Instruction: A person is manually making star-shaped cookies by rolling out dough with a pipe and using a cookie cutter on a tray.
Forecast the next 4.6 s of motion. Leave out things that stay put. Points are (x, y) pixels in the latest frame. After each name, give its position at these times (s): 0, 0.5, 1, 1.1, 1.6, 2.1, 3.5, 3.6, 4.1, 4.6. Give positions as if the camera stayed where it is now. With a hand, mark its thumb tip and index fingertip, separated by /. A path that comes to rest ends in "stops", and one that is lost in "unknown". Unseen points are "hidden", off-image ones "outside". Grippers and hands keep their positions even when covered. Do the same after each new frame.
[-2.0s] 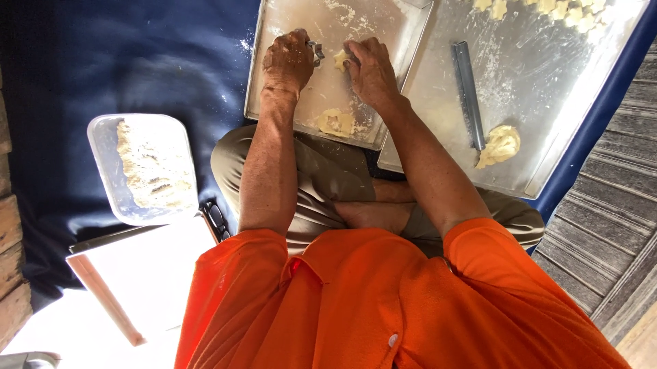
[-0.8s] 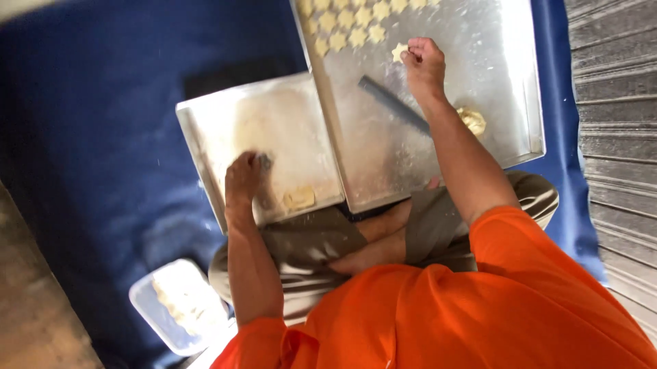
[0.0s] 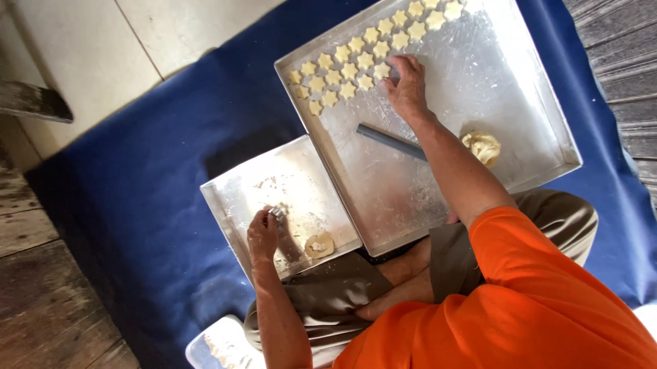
star-shaped dough cookie: (382, 71) (375, 93) stops
metal star cookie cutter: (276, 213) (278, 213) (326, 237) (337, 247) (347, 257) (261, 252) (276, 243) stops
small piece of dough: (319, 245) (319, 245) (319, 245) (319, 245) (319, 245) (319, 245) (297, 248) (310, 246) (332, 244) (341, 241)
left hand: (272, 215)/(271, 209) (273, 213)/(276, 211) (317, 235)/(316, 236) (339, 244)/(335, 248) (346, 260)/(345, 260) (265, 254)/(263, 247) (295, 257)/(297, 252) (316, 253)/(306, 241) (333, 251)/(326, 235) (342, 248)/(340, 237)
right hand: (387, 81)/(387, 61) (388, 86)/(386, 65) (386, 225)/(380, 216) (376, 237)/(370, 225) (355, 246)/(350, 237) (362, 214)/(360, 207) (304, 243)/(301, 231) (315, 246)/(313, 240) (432, 179)/(451, 170) (448, 182)/(459, 176)

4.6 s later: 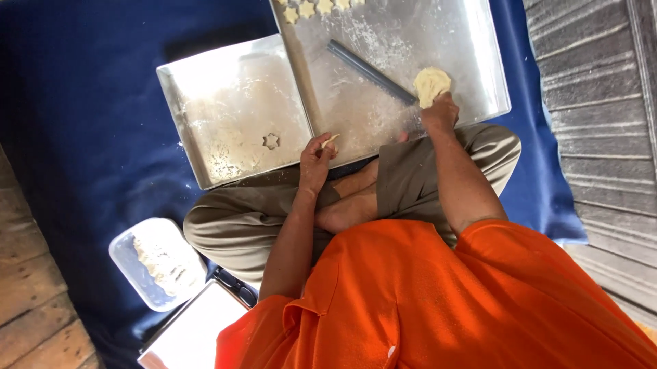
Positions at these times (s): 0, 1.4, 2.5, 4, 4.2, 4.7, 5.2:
small piece of dough: (328, 141) (333, 144) (334, 149) (332, 124) (337, 116) stops
left hand: (330, 142)/(329, 133) (328, 145)/(324, 137) (331, 146)/(331, 140) (328, 129)/(332, 127) (331, 125)/(334, 123) (331, 120)/(330, 116) (322, 111)/(331, 111)
right hand: (429, 105)/(440, 100) (352, 142)/(347, 131) (337, 146)/(331, 142) (338, 119)/(334, 114) (340, 126)/(332, 108) (346, 107)/(339, 108) (341, 114)/(340, 97)

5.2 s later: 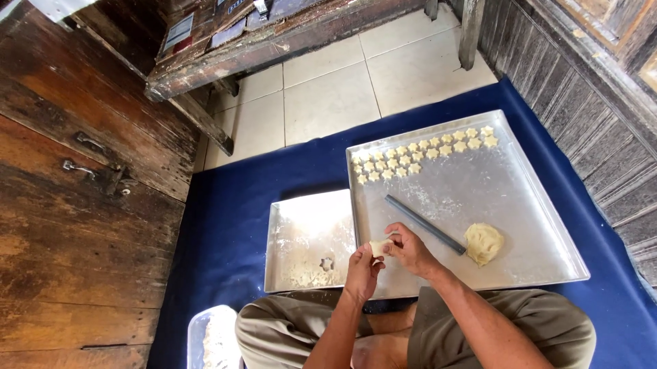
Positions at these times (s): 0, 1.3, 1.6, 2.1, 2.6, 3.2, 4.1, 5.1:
small piece of dough: (380, 248) (376, 237) (377, 232) (374, 238) (375, 233) (373, 239) (371, 248) (376, 233)
left hand: (368, 243)/(376, 244) (368, 237)/(373, 237) (372, 233)/(374, 236) (370, 235)/(369, 232) (366, 232)/(366, 230) (364, 236)/(367, 237) stops
right hand: (382, 246)/(383, 234) (382, 232)/(383, 232) (378, 238)/(378, 231) (380, 235)/(382, 230) (376, 239)/(378, 229) (378, 237)/(378, 228) (370, 256)/(374, 243) (379, 237)/(382, 232)

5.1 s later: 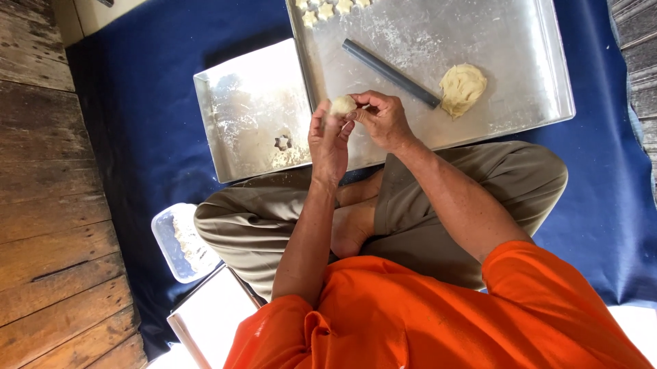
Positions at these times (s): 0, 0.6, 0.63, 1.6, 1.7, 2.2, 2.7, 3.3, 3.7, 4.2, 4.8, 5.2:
small piece of dough: (342, 106) (335, 112) (335, 113) (339, 119) (339, 120) (346, 113) (339, 114) (345, 123) (352, 124) (360, 104) (367, 101) (372, 98)
left hand: (335, 114)/(334, 110) (324, 112)/(328, 108) (322, 113)/(328, 107) (323, 111)/(335, 115) (321, 111)/(332, 115) (344, 115)/(346, 108) (340, 115)/(342, 113) (343, 119)/(341, 114) (354, 118)/(349, 111) (366, 104)/(363, 95) (364, 111)/(361, 95) (371, 116)/(372, 101)
right hand: (346, 112)/(348, 103) (348, 112)/(350, 110) (346, 112)/(350, 110) (339, 121)/(339, 110) (342, 120)/(341, 104) (352, 103)/(351, 110) (345, 113)/(348, 99) (355, 108)/(352, 117) (362, 113)/(363, 106) (396, 90)/(396, 75) (409, 90)/(397, 76) (408, 94)/(404, 77)

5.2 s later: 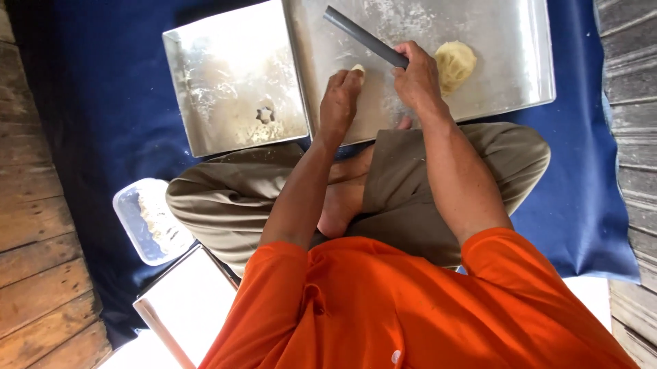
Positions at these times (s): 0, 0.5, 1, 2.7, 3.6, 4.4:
dark gray rolling pipe: (379, 46) (379, 71) (374, 75) (374, 52) (369, 69) (369, 83)
left hand: (358, 91)/(360, 75) (346, 85)/(339, 60) (361, 87)/(340, 62) (373, 89)/(356, 44) (361, 108)/(350, 70) (356, 117)/(343, 85)
right hand: (399, 71)/(396, 51) (404, 78)/(387, 67) (395, 85)/(379, 62) unknown

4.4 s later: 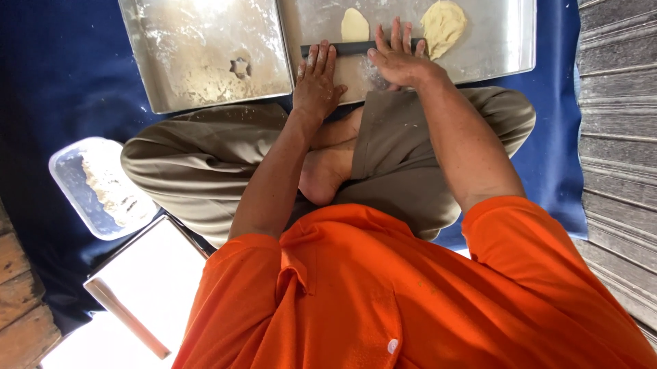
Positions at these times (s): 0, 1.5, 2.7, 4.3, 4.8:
dark gray rolling pipe: (362, 47) (366, 11) (368, 66) (362, 20) (359, 43)
left hand: (343, 86)/(330, 48) outside (331, 101)/(337, 66) (338, 1)/outside (341, 53)/(327, 24)

